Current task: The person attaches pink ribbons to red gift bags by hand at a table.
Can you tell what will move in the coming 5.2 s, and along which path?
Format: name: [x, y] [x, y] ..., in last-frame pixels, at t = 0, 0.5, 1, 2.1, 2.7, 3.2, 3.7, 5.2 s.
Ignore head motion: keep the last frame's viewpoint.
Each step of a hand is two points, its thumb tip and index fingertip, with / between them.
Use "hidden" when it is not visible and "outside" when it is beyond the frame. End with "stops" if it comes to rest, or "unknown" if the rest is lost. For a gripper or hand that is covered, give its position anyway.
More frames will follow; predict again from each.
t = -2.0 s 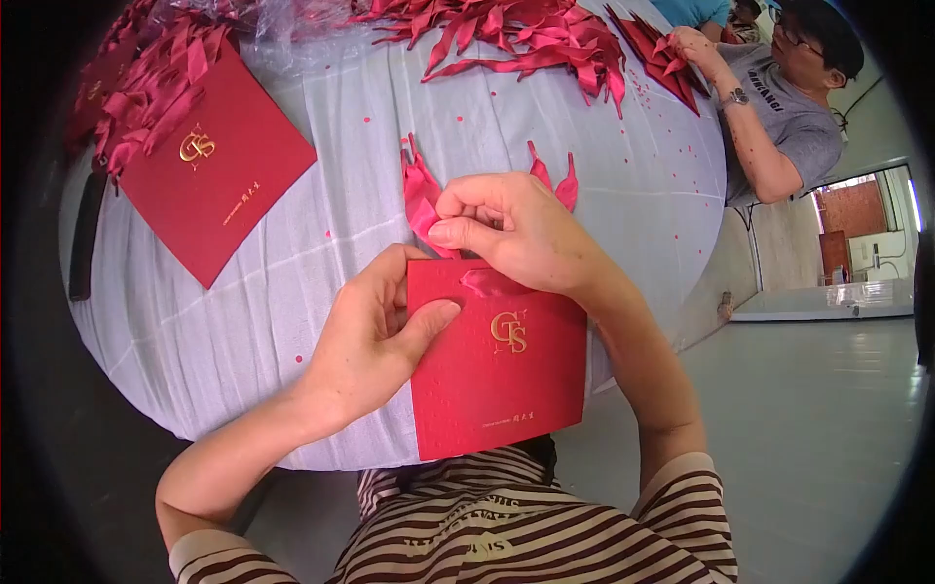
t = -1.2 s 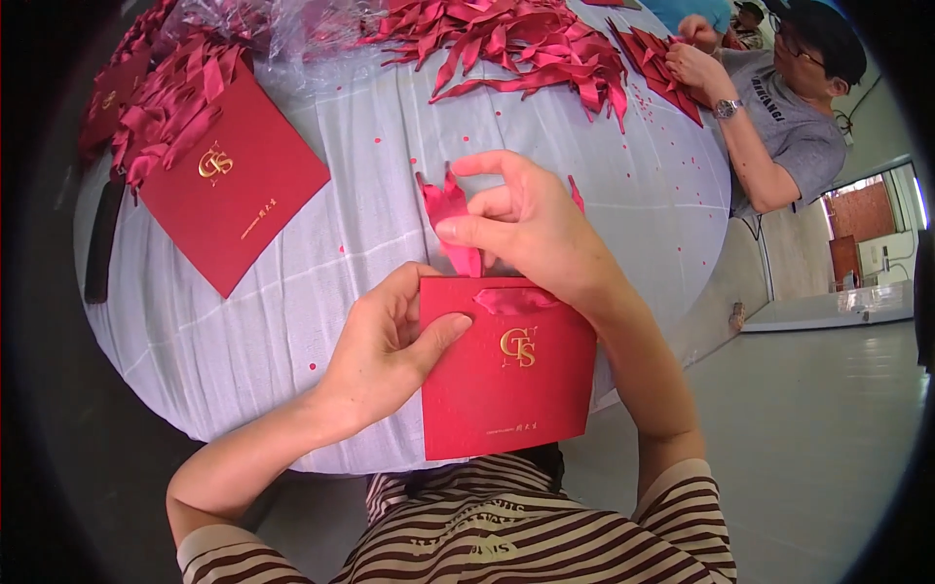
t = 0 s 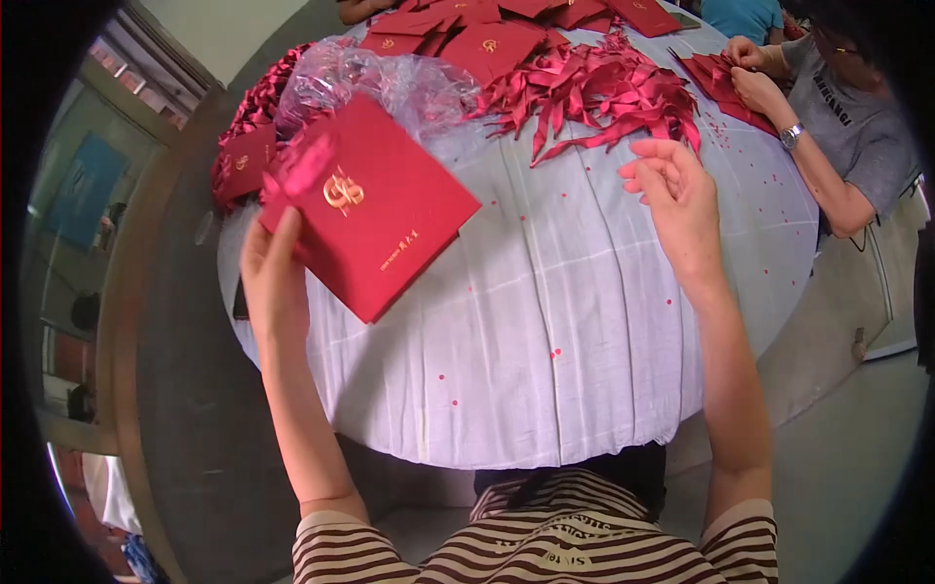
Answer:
red gift bag with pink ribbon handles: [371, 207] [396, 230] [401, 247] stops
stack of flat red gift bags: [491, 51] [491, 51] [491, 51] [480, 57] [489, 59] [474, 48] [452, 46] [454, 104]
left hand: [288, 213]/[287, 192] [427, 298]/[431, 250] [488, 75]/[486, 65] [477, 58]/[442, 47] [488, 55]/[462, 53] [454, 31]/[445, 33] [419, 36]/[411, 34] [489, 257]/[499, 223]
right hand: [641, 161]/[635, 147] [631, 170]/[623, 156] [573, 240]/[570, 227] [552, 258]/[553, 234] [559, 255]/[559, 241] [563, 251]/[557, 231] [563, 248]/[561, 233] [593, 228]/[590, 207]

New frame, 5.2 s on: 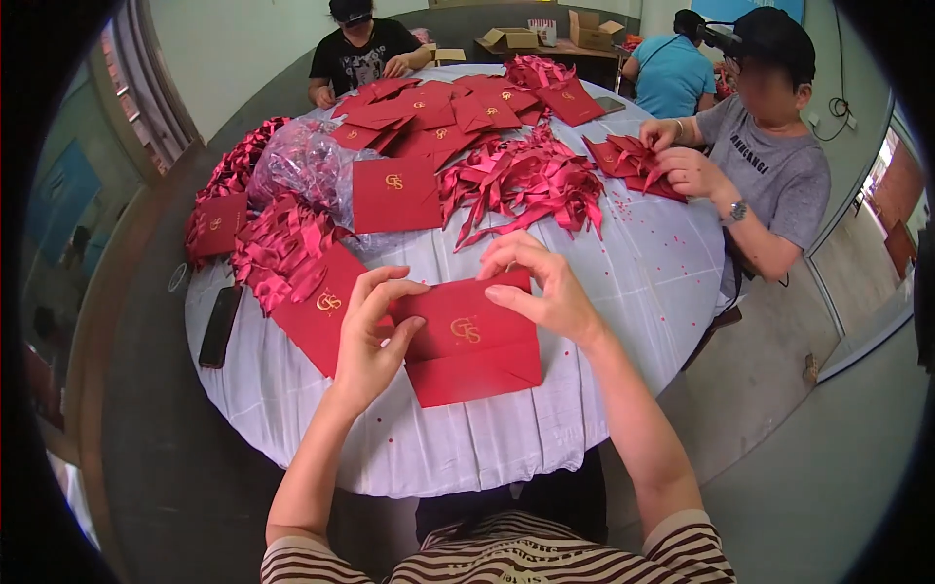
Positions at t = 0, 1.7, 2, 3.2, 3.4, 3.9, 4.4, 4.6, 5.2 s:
red gift bag with gold logo: [467, 339] [483, 373] [488, 377] [438, 355] [438, 354] [435, 353] [438, 361] [440, 363] [446, 363]
pink satin ribbon: hidden hidden [481, 234] [470, 337] [468, 339] [453, 340] [456, 350] [462, 344] [473, 352]
left hand: [413, 321]/[419, 293] [439, 350]/[438, 347] [442, 347]/[445, 343] [413, 326]/[422, 305] [414, 328]/[420, 306] [412, 335]/[417, 314] [416, 338]/[422, 317] [415, 337]/[423, 316] [421, 350]/[398, 313]
right hand: [492, 294]/[490, 279] [497, 293]/[496, 297] [480, 243]/[478, 232] [449, 323]/[447, 317] [445, 324]/[445, 321] [439, 333]/[437, 329] [434, 334]/[438, 330] [437, 335]/[441, 321] [437, 334]/[448, 322]

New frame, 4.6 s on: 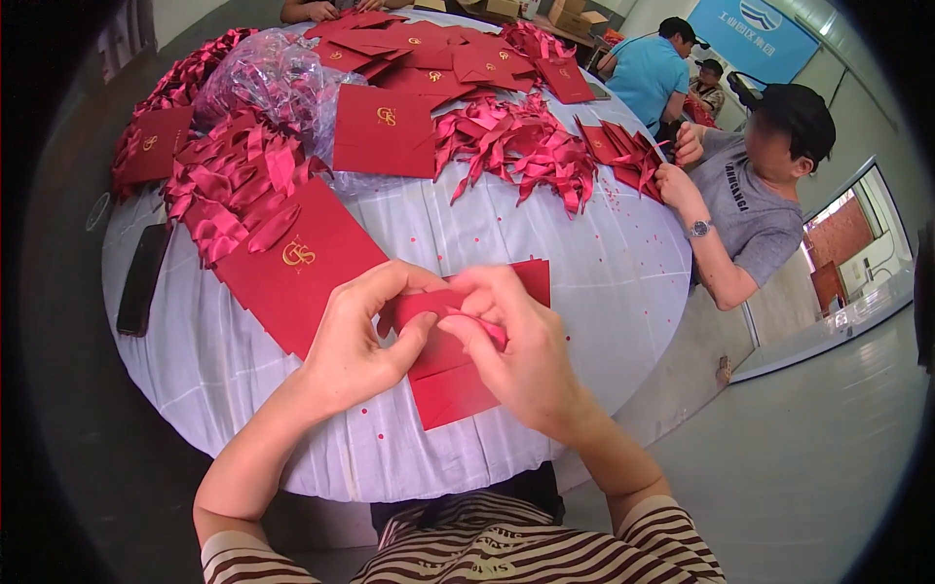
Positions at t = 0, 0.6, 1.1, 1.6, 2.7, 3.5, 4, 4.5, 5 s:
red gift bag with gold logo: [456, 350] [480, 356] [503, 359] [501, 374] [503, 379] [478, 372] [483, 373] [523, 311] [575, 283]
pink satin ribbon: [489, 330] [504, 341] [516, 351] [501, 357] [508, 353] [520, 334] [545, 321] [588, 322] [575, 376]
left hand: [424, 316]/[436, 290] [440, 336]/[425, 289] [454, 347]/[457, 323] [444, 348]/[458, 314] [450, 353]/[464, 319] [425, 321]/[432, 301] [466, 305]/[470, 290] [508, 263]/[507, 249] [567, 236]/[574, 229]
right hand: [455, 316]/[465, 301] [471, 319]/[478, 303] [472, 312]/[482, 327] [448, 301]/[453, 310] [414, 226]/[422, 239] [601, 351]/[598, 347] [613, 317]/[610, 304] [693, 351]/[694, 340] [648, 306]/[623, 301]

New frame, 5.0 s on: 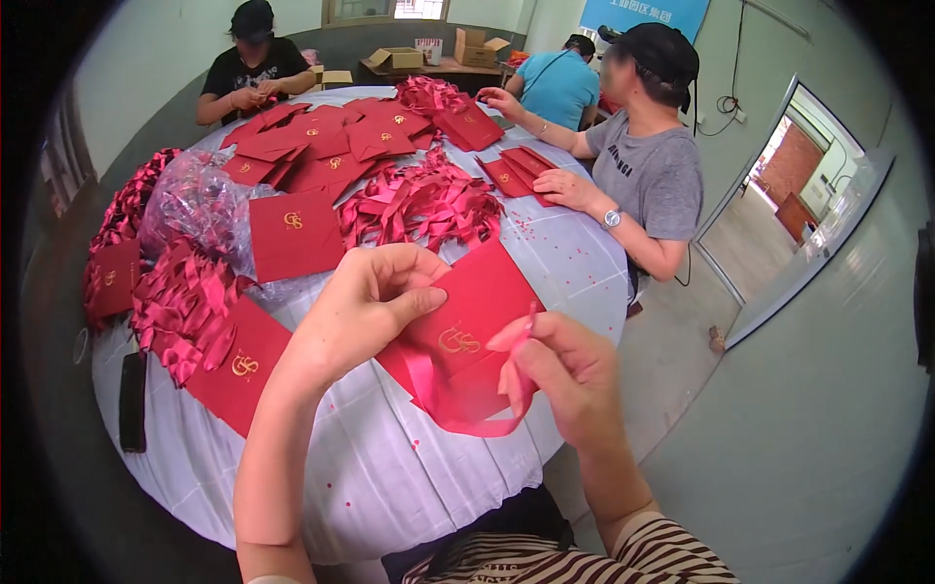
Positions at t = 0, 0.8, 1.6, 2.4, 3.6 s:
pink satin ribbon: [467, 423] [467, 421] [462, 421] [455, 408] [472, 380]
left hand: [444, 297]/[451, 287] [458, 306]/[472, 298] [469, 322]/[476, 305] [455, 326]/[472, 293] [448, 334]/[459, 314]
right hand: [524, 342]/[499, 344] [491, 322]/[490, 355] [496, 328]/[497, 354] [480, 320]/[479, 326] [470, 318]/[463, 313]

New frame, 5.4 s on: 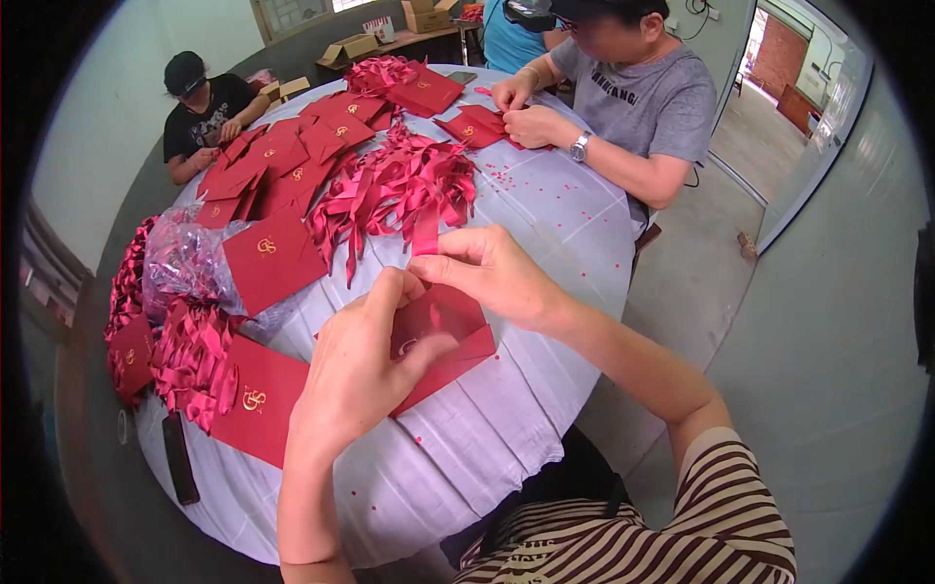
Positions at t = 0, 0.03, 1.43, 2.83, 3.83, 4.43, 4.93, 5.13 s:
red gift bag with gold logo: [438, 339] [439, 340] [446, 414] [448, 445] stops
pink satin ribbon: [427, 241] [426, 241] [419, 377] [437, 348] [403, 381] [391, 377] [376, 362] [426, 341]
left hand: [429, 324]/[415, 295] [428, 323]/[413, 293] [374, 349]/[381, 360] [491, 471]/[469, 400] [500, 479]/[492, 420] [501, 481]/[494, 426] [495, 487]/[487, 450] [491, 487]/[483, 450]
right hand: [417, 268]/[414, 281] [415, 266]/[413, 278] [416, 311]/[423, 321] [428, 338]/[434, 323] [398, 395]/[413, 386] [387, 380]/[392, 377] [398, 432]/[373, 385] [397, 440]/[371, 373]

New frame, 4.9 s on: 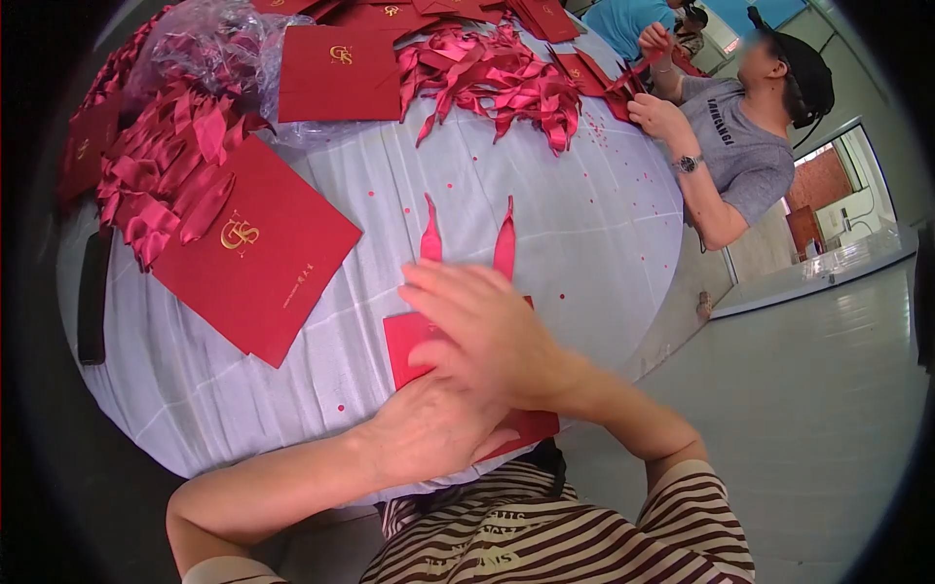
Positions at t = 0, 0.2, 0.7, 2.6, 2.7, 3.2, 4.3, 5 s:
red gift bag with gold logo: [460, 380] [465, 380] [470, 379] [434, 344] [441, 343] [455, 344] [459, 341] [464, 344]
pink satin ribbon: [432, 248] [503, 250] [448, 316] [439, 270] [438, 263] [437, 271] [435, 274] [446, 273]
pink satin ribbon: hidden hidden hidden hidden hidden [548, 131] [549, 214] [528, 200]
left hand: [512, 440]/[507, 395] [509, 439]/[505, 395] [499, 432]/[528, 367] [377, 326]/[358, 251] [389, 306]/[397, 258] [396, 292]/[397, 263] [399, 297]/[399, 276] [388, 286]/[411, 255]
right hand: [422, 346]/[417, 276] [413, 355]/[412, 259] [468, 247]/[472, 191] [473, 266]/[474, 257] [468, 269]/[470, 260] [541, 127]/[538, 120] [546, 196]/[546, 188] [503, 193]/[507, 185]

